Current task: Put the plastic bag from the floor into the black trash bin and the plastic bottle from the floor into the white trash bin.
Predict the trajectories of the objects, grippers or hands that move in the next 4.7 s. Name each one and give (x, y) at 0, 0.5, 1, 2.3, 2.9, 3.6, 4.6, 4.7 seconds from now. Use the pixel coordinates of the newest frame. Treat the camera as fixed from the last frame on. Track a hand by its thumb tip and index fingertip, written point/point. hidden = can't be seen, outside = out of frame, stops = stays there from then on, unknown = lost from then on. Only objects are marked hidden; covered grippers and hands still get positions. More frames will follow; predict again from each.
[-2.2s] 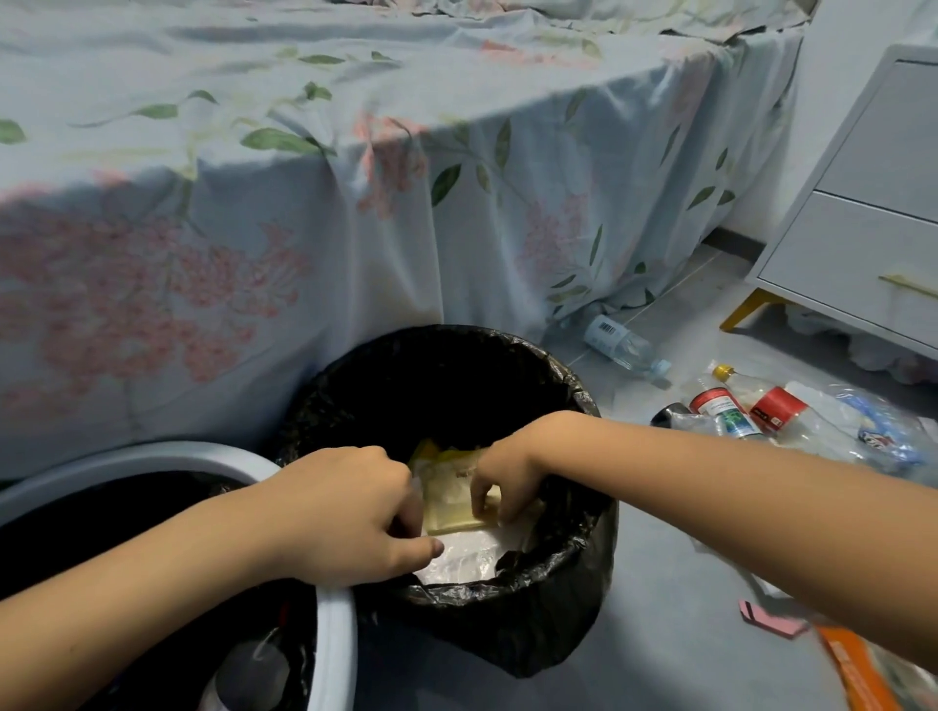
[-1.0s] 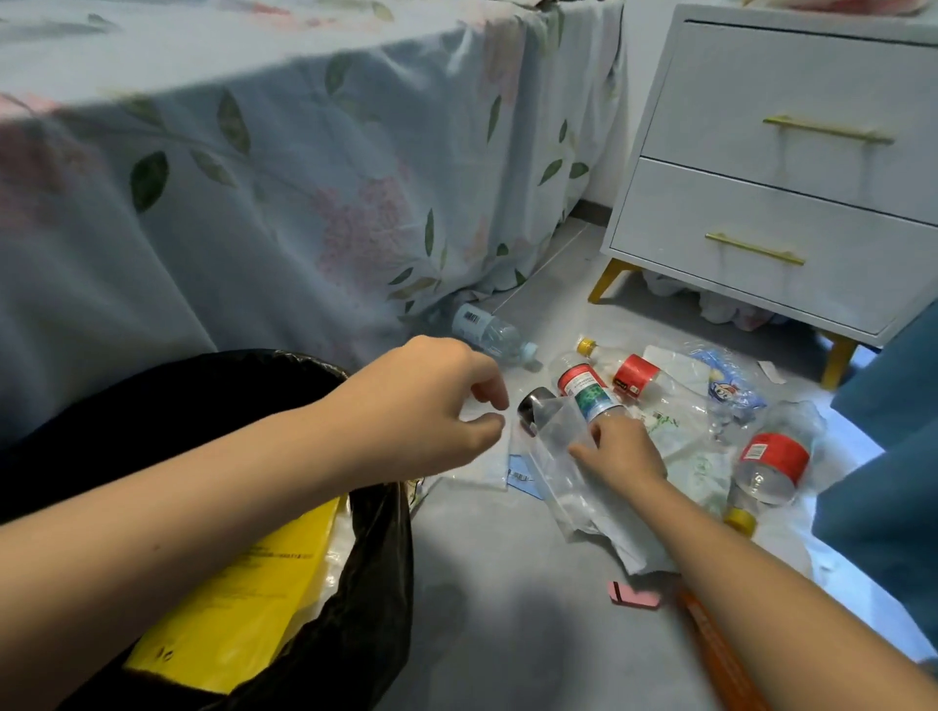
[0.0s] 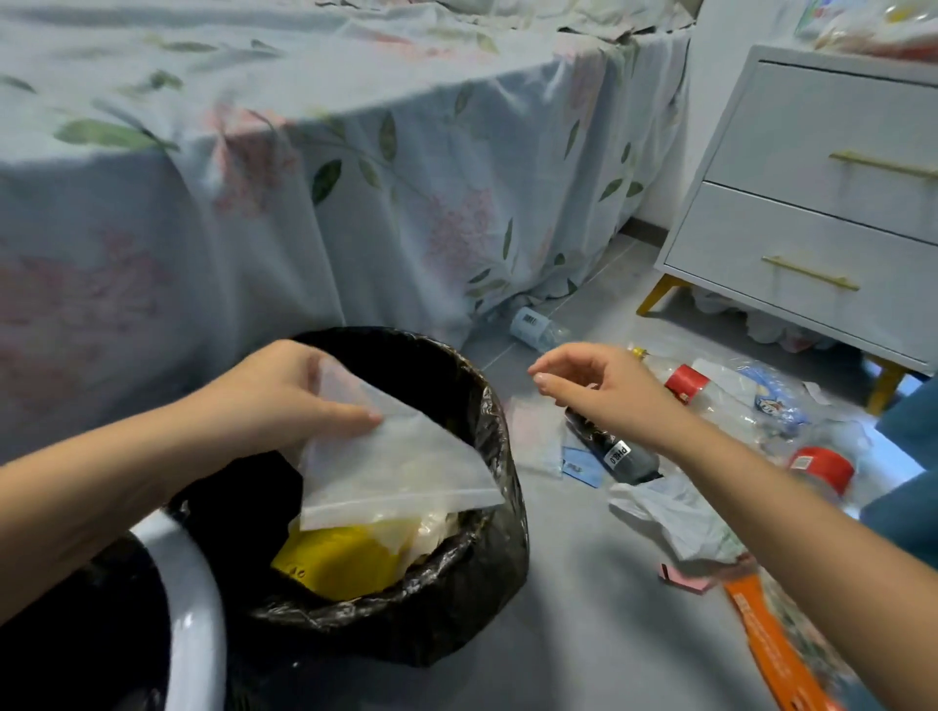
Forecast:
translucent zip bag: (388, 462) (322, 524) (322, 524) (322, 524) (322, 524) (322, 524) hidden hidden
white plastic bag with green print: (682, 516) (682, 516) (699, 502) (485, 288) (455, 374) (395, 367) (391, 516) (344, 524)
left hand: (384, 422)/(359, 414) (415, 405)/(411, 377) (473, 440)/(477, 435) (464, 366)/(472, 350) (473, 456)/(490, 315) (374, 419)/(355, 355) (346, 547)/(326, 528) (380, 538)/(346, 528)
right hand: (536, 378)/(527, 376) (685, 484)/(704, 455) (677, 526)/(703, 531) (525, 317)/(498, 293) (433, 396)/(410, 392) (392, 350)/(447, 304) (383, 465)/(351, 470) (436, 408)/(408, 399)

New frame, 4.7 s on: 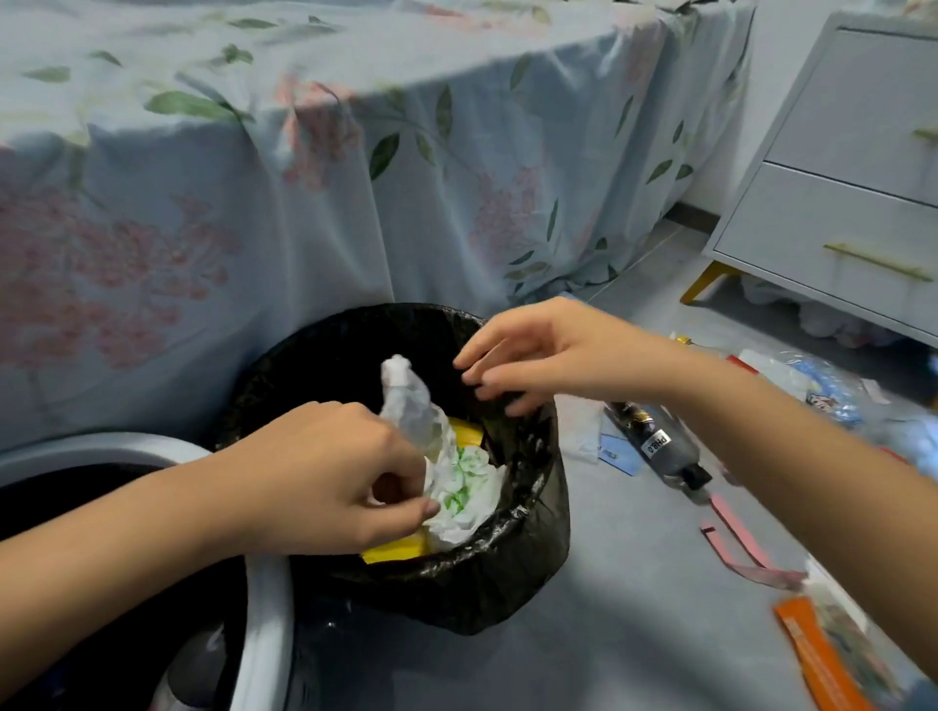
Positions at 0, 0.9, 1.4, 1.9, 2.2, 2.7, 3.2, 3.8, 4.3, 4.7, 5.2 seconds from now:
black-label bottle: (657, 440) (651, 423) (691, 409) (535, 362) (265, 415) (2, 654) outside hidden hidden hidden hidden
red-capped water bottle: (693, 388) (693, 388) (693, 388) (693, 388) (693, 388) (693, 388) (693, 388) (693, 388) (693, 388) (692, 379) (686, 327)
left hand: (438, 502)/(400, 493) (576, 473)/(571, 450) (586, 473)/(587, 435) (602, 404)/(563, 356) (354, 464)/(339, 384) (83, 667)/(80, 606) (57, 606)/(19, 599) (580, 522)/(541, 422) (565, 501)/(552, 452) (556, 499)/(542, 463) (573, 498)/(539, 458)
right hand: (490, 382)/(463, 373) (646, 465)/(682, 438) (716, 377)/(728, 368) (575, 263)/(538, 268) (456, 415)/(448, 406) (465, 546)/(500, 530) (450, 562)/(493, 529) (647, 410)/(647, 406) (704, 453)/(742, 430) (721, 411)/(739, 428) (751, 230)/(756, 254)

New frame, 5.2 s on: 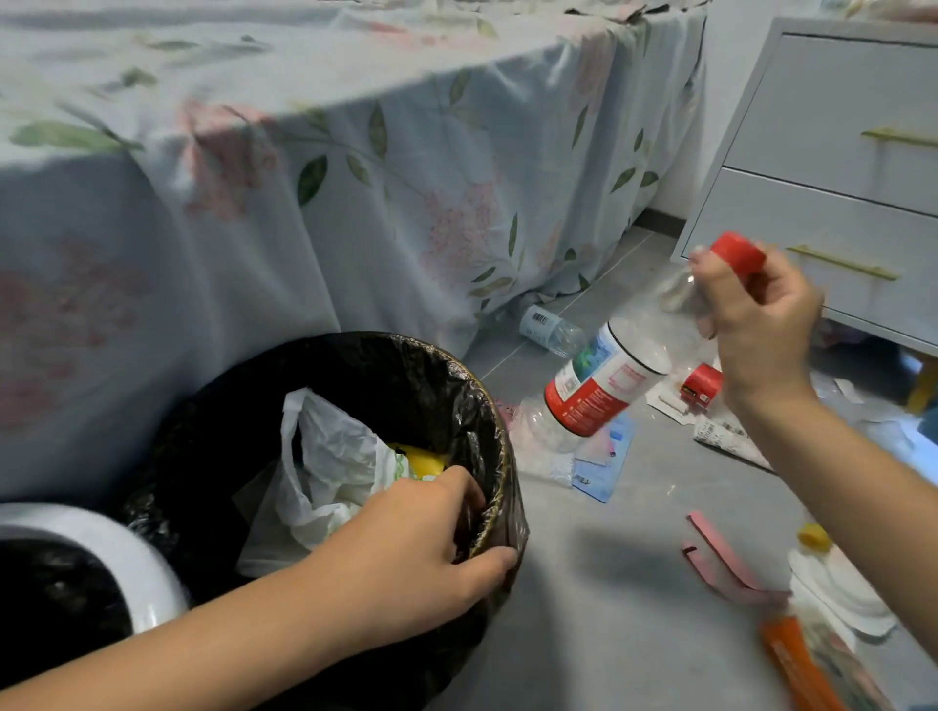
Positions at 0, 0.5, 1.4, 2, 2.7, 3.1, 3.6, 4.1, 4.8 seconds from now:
yellow-capped cola bottle with FIFA logo: (818, 537) (818, 537) (818, 537) (818, 537) (818, 537) (818, 537) (856, 470) (797, 383) (570, 313)
left hand: (524, 546)/(490, 498) (521, 526)/(435, 276) outside outside (543, 514)/(495, 426) (530, 453)/(492, 445) (527, 443)/(499, 457) (535, 446)/(512, 450) (600, 331)/(515, 206)
right hand: (697, 245)/(705, 268) (407, 73)/(485, 118) (395, 602)/(419, 595) (395, 615)/(426, 602) (621, 445)/(617, 428) (763, 487)/(804, 458) (807, 522)/(841, 475) (745, 439)/(752, 393) (428, 22)/outside

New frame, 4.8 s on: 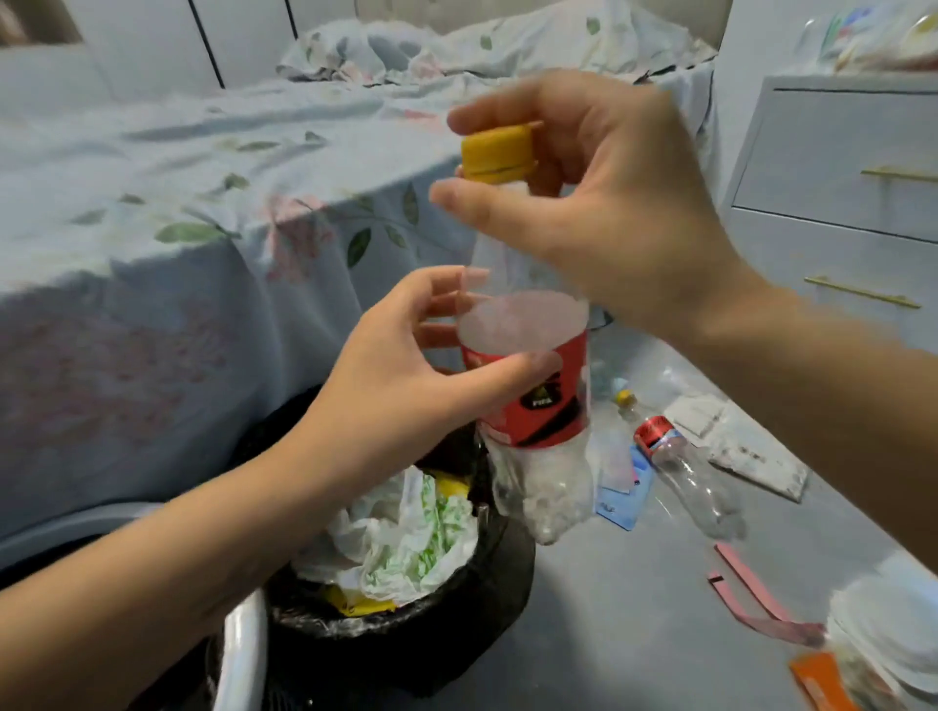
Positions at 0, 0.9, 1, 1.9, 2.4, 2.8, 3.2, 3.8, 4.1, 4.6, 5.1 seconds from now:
yellow-capped cola bottle with FIFA logo: (525, 352) outside outside outside stops
yellow-capped cola bottle with red label: (674, 459) (674, 459) (674, 459) (674, 459) (674, 459) (678, 437) (667, 451) (550, 328) (400, 364) (63, 456) outside
left hand: (551, 363)/(502, 273) outside outside (396, 574)/(402, 514) (541, 468)/(537, 429) (541, 463)/(505, 459) (544, 459)/(506, 460) (510, 348)/(475, 323) (433, 319)/(423, 308) (98, 420)/(136, 328) outside/(163, 574)
right hand: (427, 180)/(447, 121) (329, 696)/(367, 622) (332, 668)/(376, 626) (413, 489)/(402, 482) (646, 447)/(656, 418) (672, 467)/(716, 448) (665, 488)/(703, 486) (579, 385)/(552, 383) (461, 436)/(431, 435) (384, 648)/(387, 594) (343, 646)/(382, 614)

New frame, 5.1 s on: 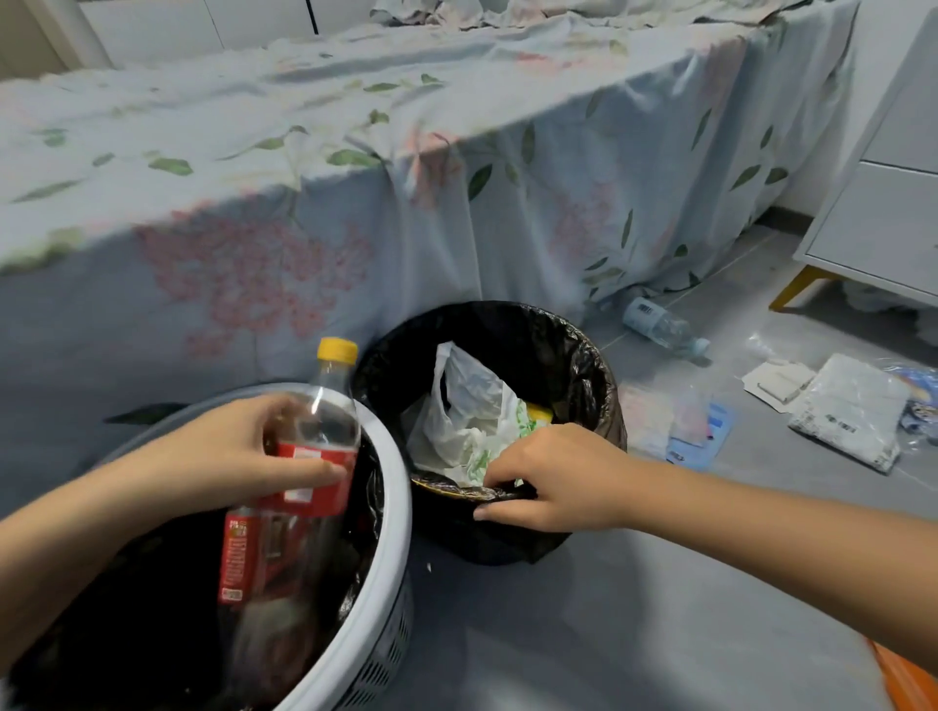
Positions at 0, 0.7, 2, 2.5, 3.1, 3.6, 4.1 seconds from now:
clear bottle with pale blue cap: (663, 328) (663, 328) (658, 325) (652, 322) (698, 345) (668, 244) (390, 310)
left hand: (342, 485)/(338, 430) (575, 356)/(578, 315) (576, 327)/(541, 325) (573, 327)/(543, 325) (584, 320)/(556, 312) (609, 291)/(579, 234) (470, 326)/(428, 286)
right hand: (470, 504)/(494, 492) (615, 315)/(609, 325) (674, 362)/(687, 334) (672, 350)/(675, 340) (689, 308)/(705, 302) (638, 166)/(660, 165) (461, 182)/(463, 232)

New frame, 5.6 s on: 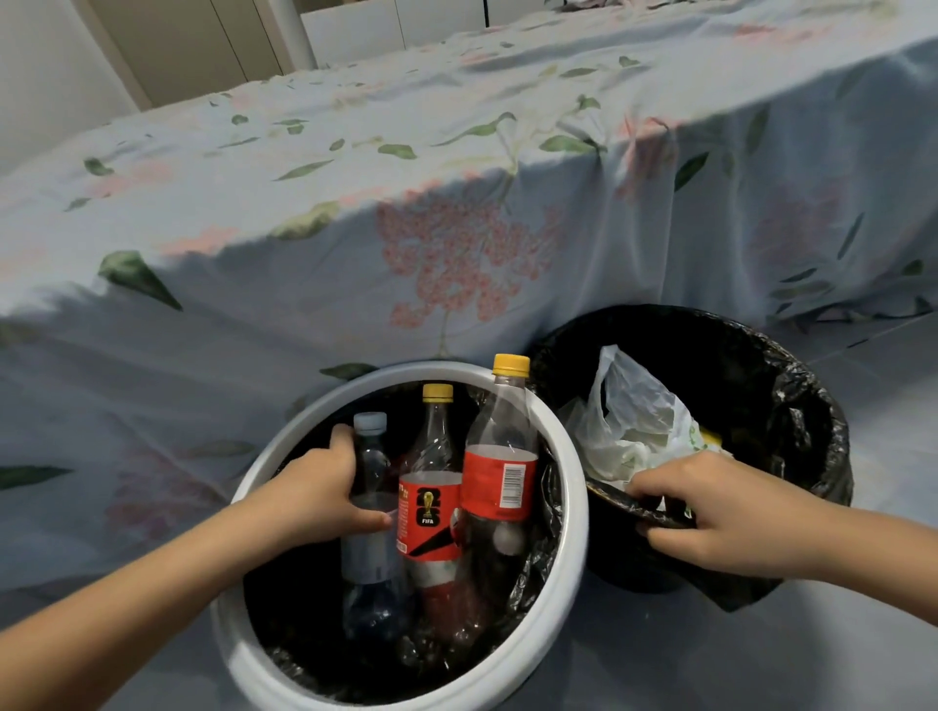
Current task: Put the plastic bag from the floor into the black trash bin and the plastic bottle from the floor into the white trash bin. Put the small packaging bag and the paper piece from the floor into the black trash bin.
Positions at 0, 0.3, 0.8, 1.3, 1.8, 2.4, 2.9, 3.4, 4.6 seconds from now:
clear bottle with pale blue cap: (372, 535) (383, 552) (399, 570) hidden hidden hidden hidden hidden hidden
small clear packaging bag: (842, 475) (842, 475) (842, 475) (842, 475) (842, 475) (830, 490) (896, 469) outside (734, 372)
left hand: (403, 515)/(355, 439) (408, 534)/(362, 464) (634, 457)/(623, 435) (872, 456)/(841, 432) (887, 463)/(843, 431) (878, 472)/(851, 428) (887, 468)/(853, 426) (848, 338)/(785, 295) (697, 369)/(690, 341)
right hand: (641, 528)/(634, 521) (643, 526)/(634, 516) (630, 535)/(621, 509) (926, 400)/(915, 414) (916, 490)/outside (828, 492)/(862, 470) (890, 480)/(916, 480) outside (783, 348)/(748, 329)

